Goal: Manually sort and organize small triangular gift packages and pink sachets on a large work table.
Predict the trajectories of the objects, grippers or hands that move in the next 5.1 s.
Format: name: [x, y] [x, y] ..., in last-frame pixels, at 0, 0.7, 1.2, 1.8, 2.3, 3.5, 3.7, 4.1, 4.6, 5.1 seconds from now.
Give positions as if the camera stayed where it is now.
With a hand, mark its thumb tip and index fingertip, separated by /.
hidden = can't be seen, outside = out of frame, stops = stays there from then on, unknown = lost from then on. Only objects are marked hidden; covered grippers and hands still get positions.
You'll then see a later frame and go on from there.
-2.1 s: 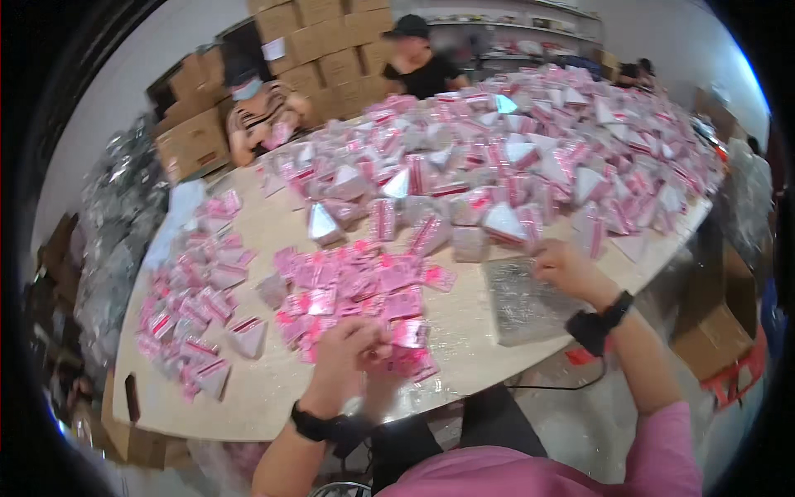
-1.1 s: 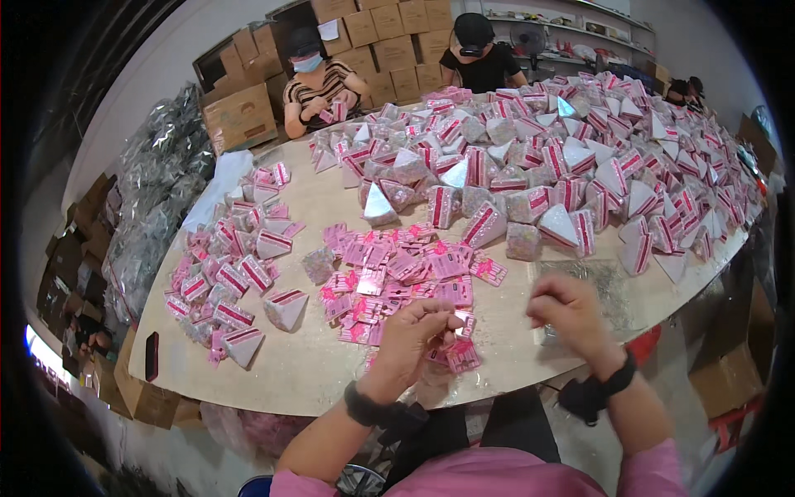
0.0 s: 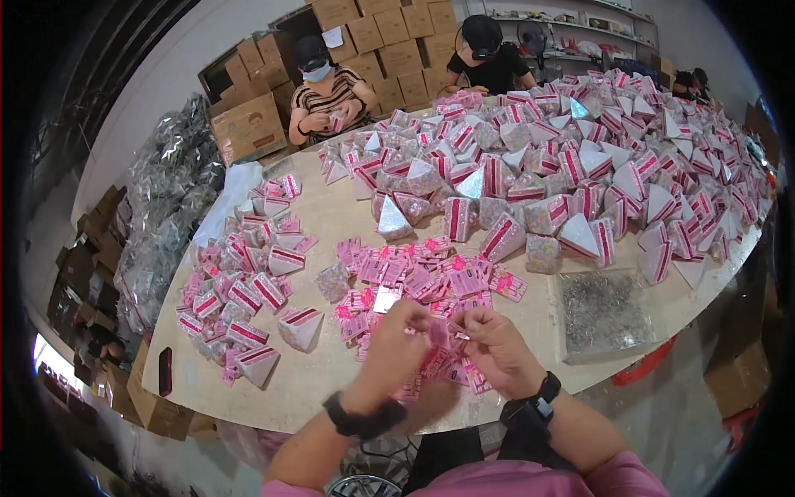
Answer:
sprinkled cake-slice package with tag: [333, 282] [329, 266] [271, 260] hidden hidden hidden hidden hidden hidden hidden
white triangular cake-slice package: [301, 328] [301, 328] [301, 328] [301, 328] [308, 324] [277, 328] stops
pink hang tag card: [440, 333] [449, 335] [451, 337] [458, 337] [454, 342] [457, 348] [461, 337] [468, 343] [455, 371] [455, 397]
heap of pink tag cards: [422, 292] [422, 292] [422, 292] [428, 307] [422, 309] [440, 311] [443, 307] [456, 314] stops
left hand: [419, 338]/[423, 316] [325, 281]/[321, 258] [269, 278]/[261, 257] [413, 305]/[382, 278] [317, 336]/[297, 307] [403, 264]/[393, 244] [407, 276]/[401, 257] [471, 336]/[465, 325] [468, 378]/[466, 352] [458, 428]/[457, 406]
right hand: [468, 322]/[464, 322] [481, 318]/[478, 318] [483, 318]/[480, 317] [489, 317]/[488, 316] [488, 319]/[484, 319] [486, 318]/[482, 322] [491, 313]/[486, 316] [476, 325]/[475, 321] [473, 362]/[470, 362] [466, 404]/[466, 410]

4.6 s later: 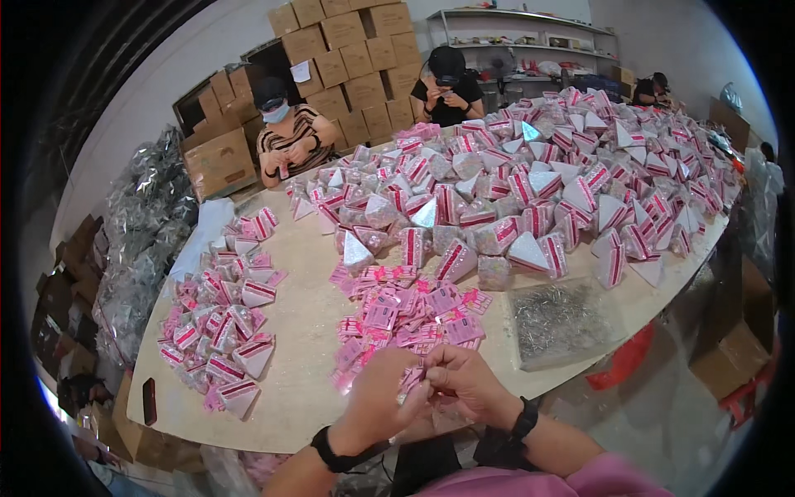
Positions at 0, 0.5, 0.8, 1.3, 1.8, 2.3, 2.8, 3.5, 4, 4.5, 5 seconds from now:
sprinkled cake-slice package with pink stripes: [456, 262] [456, 262] [456, 262] [456, 262] [456, 262] [456, 262] [459, 259] [366, 293] [374, 376] [404, 391] [387, 380]
pink hang tag card: [414, 379] [418, 404] [410, 402] [416, 406] [415, 405] [421, 401] [462, 420] [463, 429] [442, 433] [438, 417] hidden
left hand: [426, 385]/[421, 361] [425, 433]/[421, 412] [416, 419]/[411, 424] [399, 421]/[403, 433] [402, 429]/[399, 437] [402, 413]/[403, 423] [449, 251]/[447, 230] [343, 297]/[353, 276] [343, 357]/[371, 351] [372, 393]/[392, 377] [392, 405]/[367, 371]
right hand: [429, 369]/[427, 371] [429, 410]/[430, 416] [416, 423]/[417, 416] [421, 435]/[419, 426] [421, 438]/[422, 430] [430, 425]/[426, 411] [466, 392]/[455, 397] [466, 391]/[454, 396] [453, 389]/[442, 397] [444, 374]/[434, 378] [420, 406]/[413, 397]

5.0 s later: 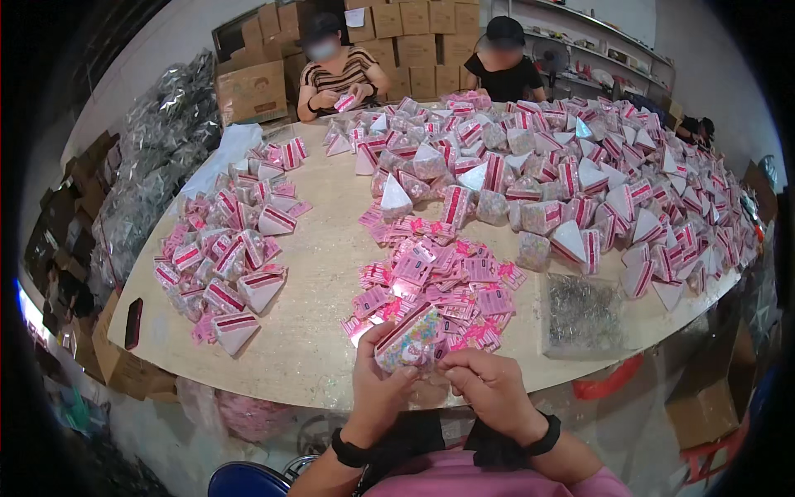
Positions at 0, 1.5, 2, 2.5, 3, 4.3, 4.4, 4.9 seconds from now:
sprinkled cake-slice package with pink stripes: [409, 339] [409, 345] [407, 343] [412, 342] [410, 342] [418, 344] [418, 347] [418, 355]
right hand: [449, 374]/[441, 363] [447, 381]/[443, 369] [444, 380]/[440, 368] [444, 377]/[441, 366] [447, 376]/[445, 365] [450, 380]/[455, 370] stops

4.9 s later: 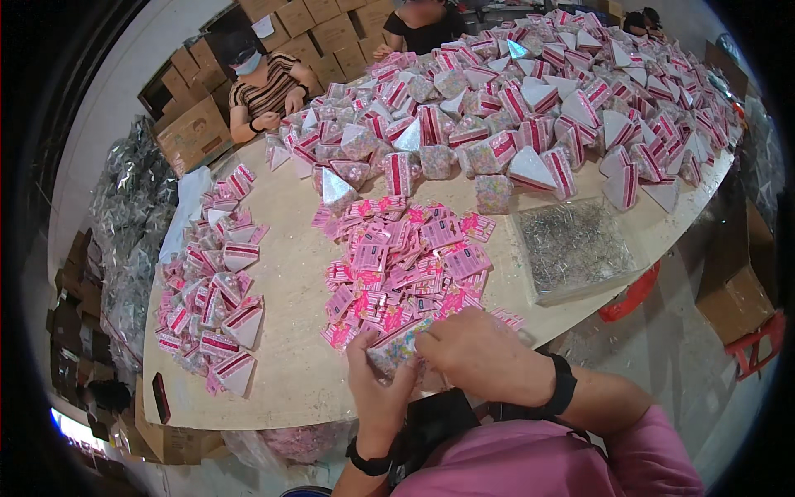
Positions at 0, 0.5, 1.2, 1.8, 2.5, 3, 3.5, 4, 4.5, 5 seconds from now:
sprinkled cake-slice package with pink stripes: [397, 347] [402, 349] [399, 343] [408, 330] [404, 328] [398, 333] [381, 314] [380, 315] [382, 316] [391, 312]
pink hang tag card: hidden hidden hidden hidden hidden hidden [439, 352] [448, 371] [447, 387] [448, 373]
left hand: [411, 360]/[374, 334] [420, 366]/[368, 321] [415, 354]/[374, 306] [422, 343]/[405, 307] [430, 360]/[380, 295] [425, 358]/[368, 304] [406, 349]/[338, 309] [400, 347]/[348, 311] [403, 349]/[345, 314] [408, 344]/[354, 309]
right hand: [437, 362]/[438, 351] [437, 345]/[439, 344] [437, 360]/[439, 349] [447, 340]/[439, 326] [451, 325]/[444, 311] [436, 308]/[440, 310] [420, 323]/[426, 331] [415, 323]/[403, 320] [430, 324]/[419, 328] [432, 316]/[425, 323]

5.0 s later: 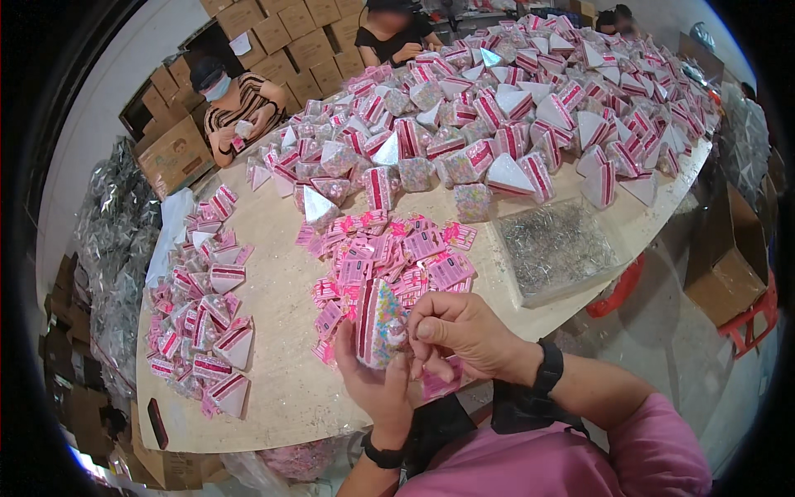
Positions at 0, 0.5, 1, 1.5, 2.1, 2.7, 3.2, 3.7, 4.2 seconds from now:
sprinkled cake-slice package with pink stripes: [380, 324] [386, 319] [377, 322] [379, 322] [378, 322] [380, 321] [399, 313] [203, 319] [217, 316]
pink hang tag card: [441, 379] [449, 373] [472, 371] [476, 374] [477, 376] [481, 372] [469, 357] [229, 302] [233, 302]
left hand: [399, 354]/[343, 323] [400, 349]/[360, 318] [403, 348]/[340, 322] [404, 347]/[342, 321] [409, 347]/[341, 323] [414, 345]/[343, 320] [422, 348]/[359, 315] [245, 347]/[216, 324] [330, 341]/[318, 320]
right hand: [421, 325]/[415, 333] [418, 334]/[410, 337] [421, 327]/[421, 331] [423, 328]/[421, 334] [426, 328]/[423, 332] [429, 328]/[426, 333] [416, 324]/[423, 310] [482, 267]/[478, 270] [565, 255]/[564, 248]

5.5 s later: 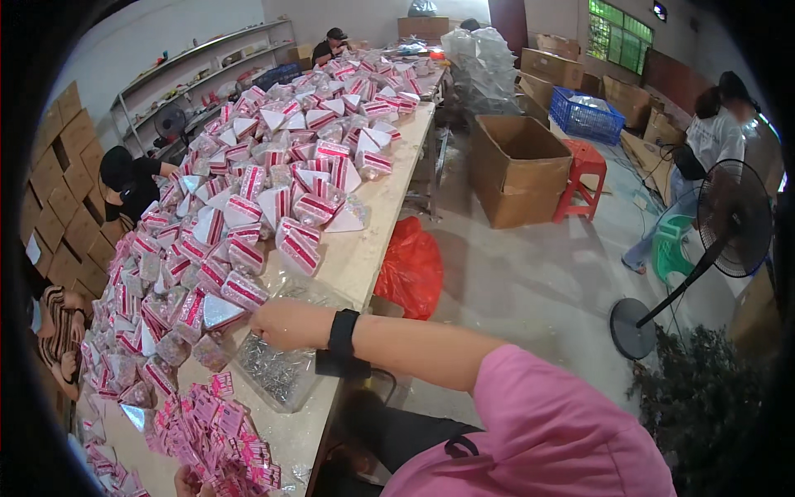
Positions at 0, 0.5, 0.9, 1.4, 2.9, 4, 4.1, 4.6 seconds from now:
pink hang tag card: [199, 473] [199, 476] [194, 479] [203, 490] outside outside outside [310, 479]
left hand: [207, 481]/[196, 467] [221, 489]/[198, 466] [209, 487]/[184, 458] [238, 493]/[188, 464] [231, 491]/[199, 471] outside outside [183, 410]/[179, 413]
right hand: [274, 336]/[268, 334] [270, 326]/[265, 325] [242, 386]/[242, 387] [219, 456]/[217, 453] [232, 493]/[236, 495] outside outside [272, 471]/[273, 473]

